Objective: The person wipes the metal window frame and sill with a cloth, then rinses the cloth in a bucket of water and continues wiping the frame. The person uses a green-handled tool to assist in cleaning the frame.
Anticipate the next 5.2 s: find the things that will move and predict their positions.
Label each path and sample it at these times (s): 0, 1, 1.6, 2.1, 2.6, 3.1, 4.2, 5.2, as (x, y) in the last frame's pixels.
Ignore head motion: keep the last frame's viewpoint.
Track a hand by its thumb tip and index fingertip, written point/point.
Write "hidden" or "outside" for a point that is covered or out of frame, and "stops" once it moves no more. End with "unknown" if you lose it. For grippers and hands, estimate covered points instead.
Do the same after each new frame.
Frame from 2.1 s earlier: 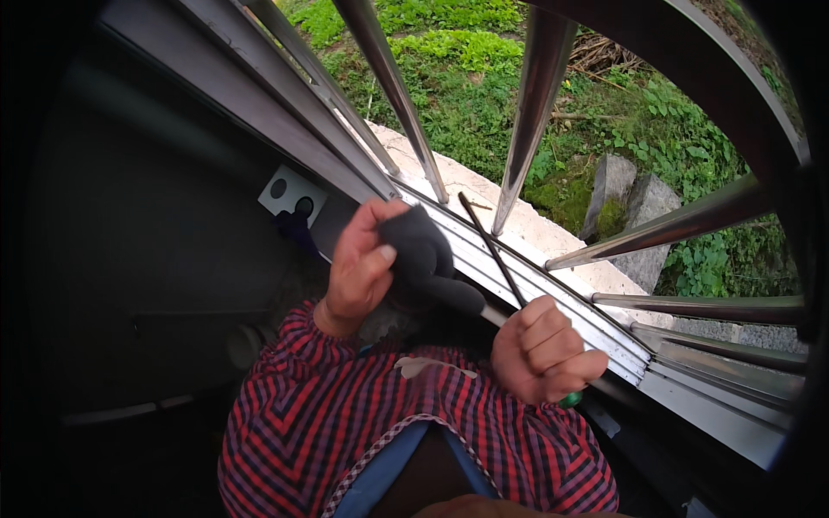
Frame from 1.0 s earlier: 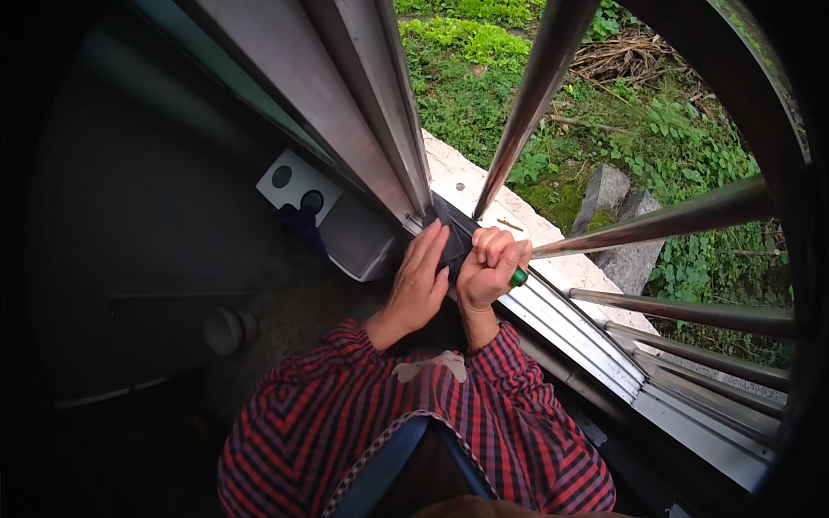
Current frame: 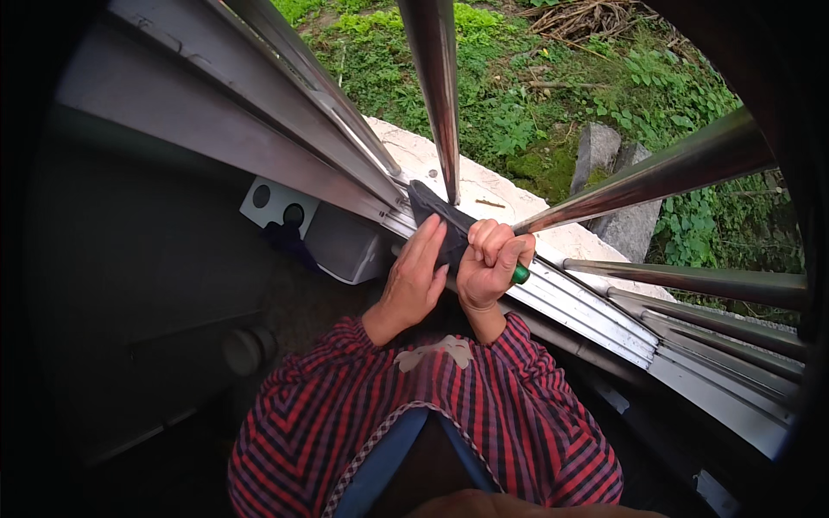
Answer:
dark grey cloth: (444, 223) (432, 215) (429, 219) (434, 216) (437, 217) (445, 217) (397, 210) (372, 195)
green-handled screwdriver: (490, 254) (477, 242) (453, 224) (458, 220) (457, 206) (469, 225) (442, 284) (505, 325)
left hand: (442, 268)/(441, 225) (435, 260)/(432, 216) (424, 259)/(422, 216) (428, 257)/(427, 217) (429, 249)/(428, 211) (456, 262)/(467, 238) (383, 203)/(370, 184) (359, 187)/(356, 174)
right hand: (522, 240)/(505, 252) (497, 224)/(485, 240) (450, 219)/(447, 213) (462, 235)/(476, 227) (450, 215)/(467, 209) (468, 243)/(485, 237) (449, 312)/(461, 312) (482, 349)/(491, 345)

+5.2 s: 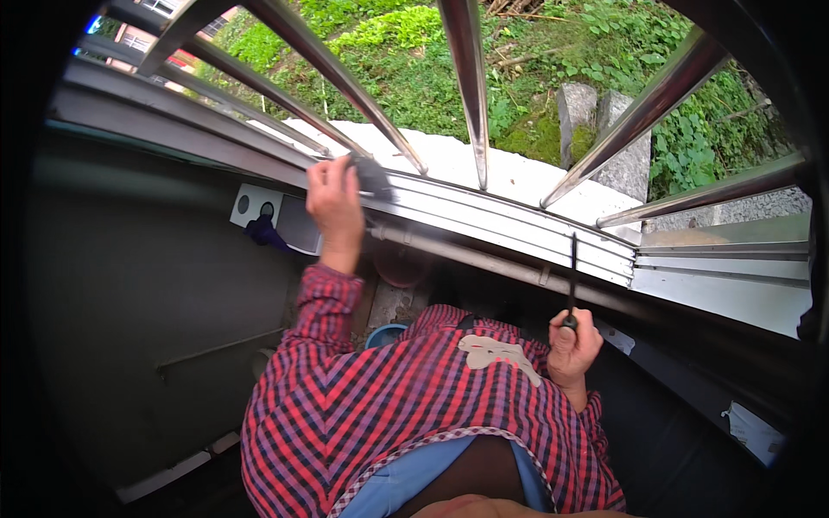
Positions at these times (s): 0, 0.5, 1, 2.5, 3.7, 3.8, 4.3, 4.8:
dark grey cloth: (369, 180) (600, 251) (428, 193) (541, 249) stops
green-handled screwdriver: (573, 291) (594, 313) (574, 308) (377, 257) (383, 253) (384, 247) (402, 225) (420, 181)
frosted sliding window pane: (175, 140) (175, 140) (175, 140) (175, 140) (175, 140) (110, 120) (120, 123) (226, 97)
left hand: (352, 173)/(347, 157) (590, 246)/(595, 239) (419, 200)/(419, 197) (287, 150)/(282, 150) (252, 157)/(221, 158) (262, 150)/(228, 152) (264, 151)/(235, 156) (368, 150)/(325, 156)
right hand: (558, 326)/(557, 321) (570, 348)/(568, 340) (552, 346)/(546, 332) (382, 265)/(394, 260) (404, 283)/(410, 264) (409, 277)/(411, 256) (430, 253)/(430, 232) (409, 212)/(425, 209)

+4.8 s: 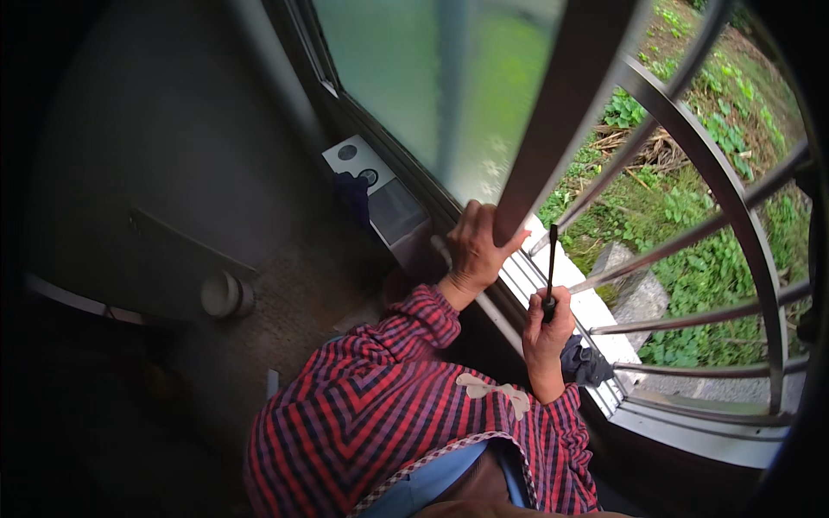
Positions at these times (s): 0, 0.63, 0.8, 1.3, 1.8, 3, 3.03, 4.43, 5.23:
dark grey cloth: (586, 364) (586, 364) (586, 364) (586, 364) (586, 364) (586, 364) (586, 364) (588, 385) (489, 297)
green-handled screwdriver: (551, 278) (692, 271) (705, 286) (701, 281) (527, 331) (559, 320) (572, 338) (693, 405) (511, 283)
frosted sliding window pane: (447, 104) (519, 57) (531, 66) (539, 89) (542, 118) (554, 162) (550, 163) (607, 186) (607, 186)
left hand: (527, 232)/(496, 214) (580, 271)/(550, 233) (585, 275)/(556, 241) (592, 274)/(562, 241) (579, 272)/(567, 233) (582, 280)/(575, 235) (574, 275)/(565, 231) (483, 228)/(485, 207) (481, 277)/(482, 269)
right hand: (530, 293)/(541, 297) (621, 236)/(622, 243) (634, 241)/(637, 251) (632, 250)/(625, 254) (547, 359)/(552, 333) (590, 374)/(599, 340) (592, 378)/(602, 348) (646, 397)/(638, 397) (521, 294)/(529, 281)

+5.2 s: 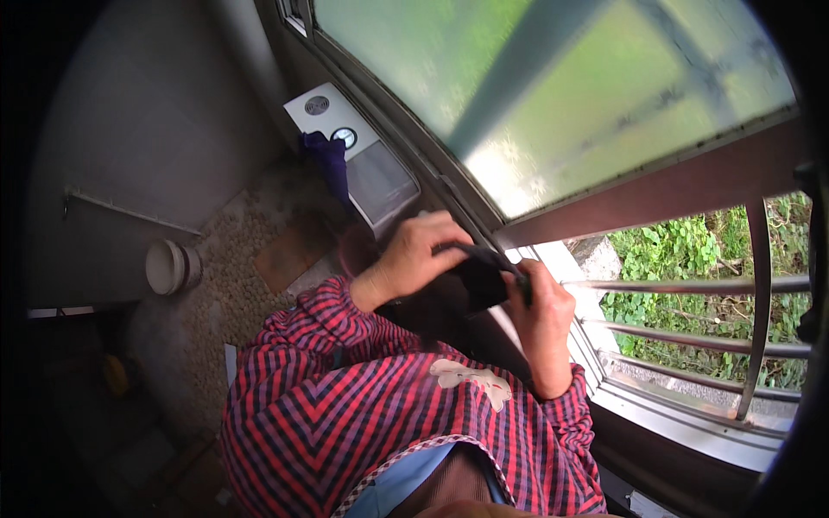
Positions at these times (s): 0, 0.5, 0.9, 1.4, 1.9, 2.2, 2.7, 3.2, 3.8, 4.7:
dark grey cloth: (473, 278) (430, 211) (438, 228) (455, 229) (447, 217) (504, 272) (473, 242) (527, 305) (473, 254) (549, 348)
green-handled screwdriver: (499, 265) (475, 258) (476, 252) (501, 268) (493, 252) (544, 333) (526, 280) (581, 333) (498, 291) (576, 379)
left hand: (465, 256)/(467, 246) (435, 171)/(429, 159) (446, 189)/(447, 170) (458, 208)/(468, 191) (440, 215)/(430, 194) (493, 281)/(491, 270) (460, 240)/(460, 228) (512, 319)/(516, 310) (463, 257)/(467, 246) (534, 348)/(542, 340)
right hand: (508, 277)/(518, 265) (479, 301)/(483, 266) (483, 276)/(475, 251) (475, 278)/(488, 246) (465, 259)/(477, 261) (535, 343)/(540, 349) (536, 305)/(528, 305) (582, 341)/(582, 355) (471, 329)/(506, 329) (560, 381)/(573, 391)

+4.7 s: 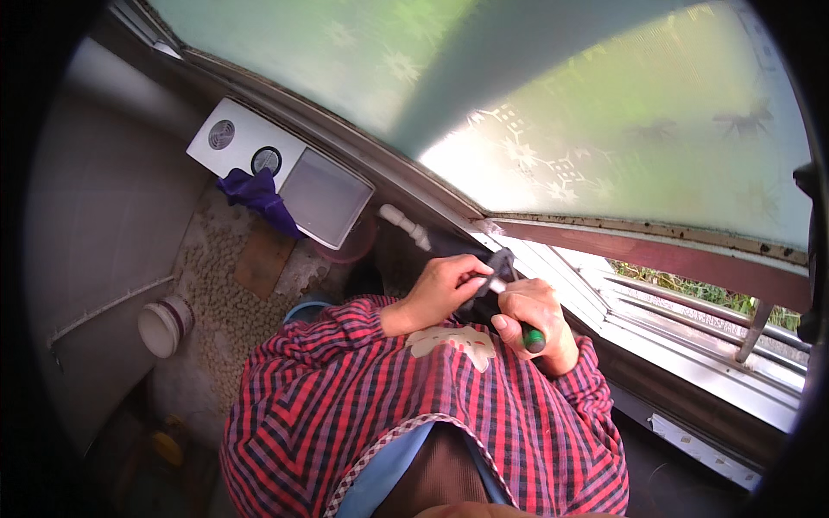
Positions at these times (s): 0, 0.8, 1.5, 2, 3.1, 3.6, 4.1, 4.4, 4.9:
dark grey cloth: (490, 278) (481, 265) (490, 258) (463, 242) (484, 282) (509, 259) (499, 293) (506, 272) (502, 273)
green-handled screwdriver: (522, 311) (524, 311) (521, 258) (527, 263) (559, 323) (543, 279) (550, 300) (548, 298) (544, 295)
purple cloth: (258, 197) (258, 197) (258, 197) (258, 197) (258, 197) (258, 197) (230, 166) (239, 174) (243, 183)
left hand: (480, 281)/(487, 269) (484, 272)/(490, 265) (480, 263)/(486, 253) (436, 243)/(439, 232) (490, 284)/(500, 282) (513, 247)/(532, 228) (247, 169)/(233, 177) (227, 175)/(226, 174) (195, 150)/(199, 166)
right hand: (499, 318)/(524, 325) (503, 338)/(527, 337) (550, 260)/(540, 281) (579, 273)/(562, 287) (551, 314)/(556, 311) (519, 258)/(531, 251) (534, 287)/(549, 297) stops

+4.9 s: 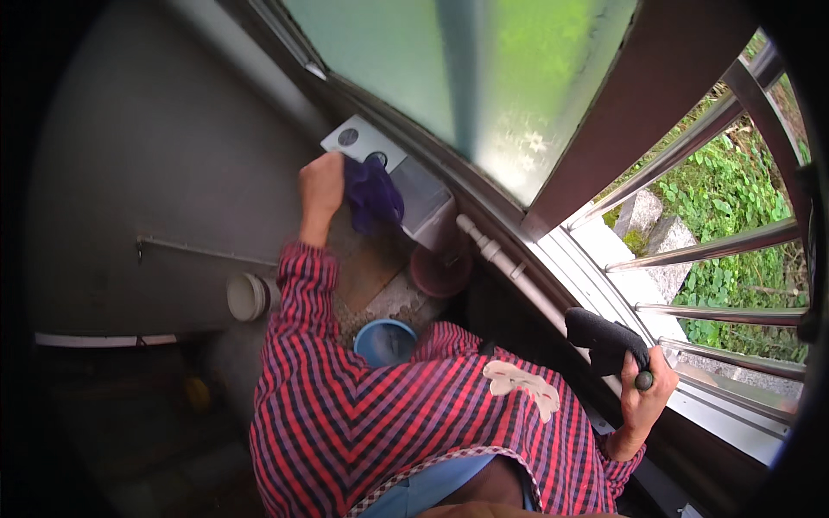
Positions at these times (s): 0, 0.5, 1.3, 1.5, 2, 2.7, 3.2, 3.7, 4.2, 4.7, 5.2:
dark grey cloth: (604, 341) (601, 343) (589, 348) (596, 349) (586, 367) (594, 369) (599, 376) (632, 407) (615, 407) (624, 430) (619, 423)
green-handled screwdriver: (639, 372) (639, 379) (623, 384) (625, 383) (615, 401) (616, 415) (614, 431) (639, 478) (622, 476) (621, 502) (608, 493)
purple cloth: (370, 193) (357, 153) (401, 169) (474, 209) (512, 246) (541, 288) (523, 270) (602, 326) (562, 237) (624, 316) (720, 334)
left hand: (329, 149)/(330, 165) (297, 136)/(323, 121) (468, 203)/(470, 194) (497, 237)/(502, 226) (531, 274)/(541, 266) (561, 320)/(569, 309) (546, 316)/(559, 305) (621, 370)/(630, 366) (522, 222)/(529, 213) (619, 347)/(628, 341) (721, 326)/(730, 323)
right hand: (629, 358)/(641, 372) (628, 358)/(639, 374) (609, 368)/(623, 378) (609, 367)/(623, 377) (600, 378)/(615, 386) (604, 390)/(615, 399) (606, 402)/(616, 410) (637, 442)/(646, 443) (623, 444)/(633, 437) (637, 471)/(626, 477) (623, 470)/(620, 471)

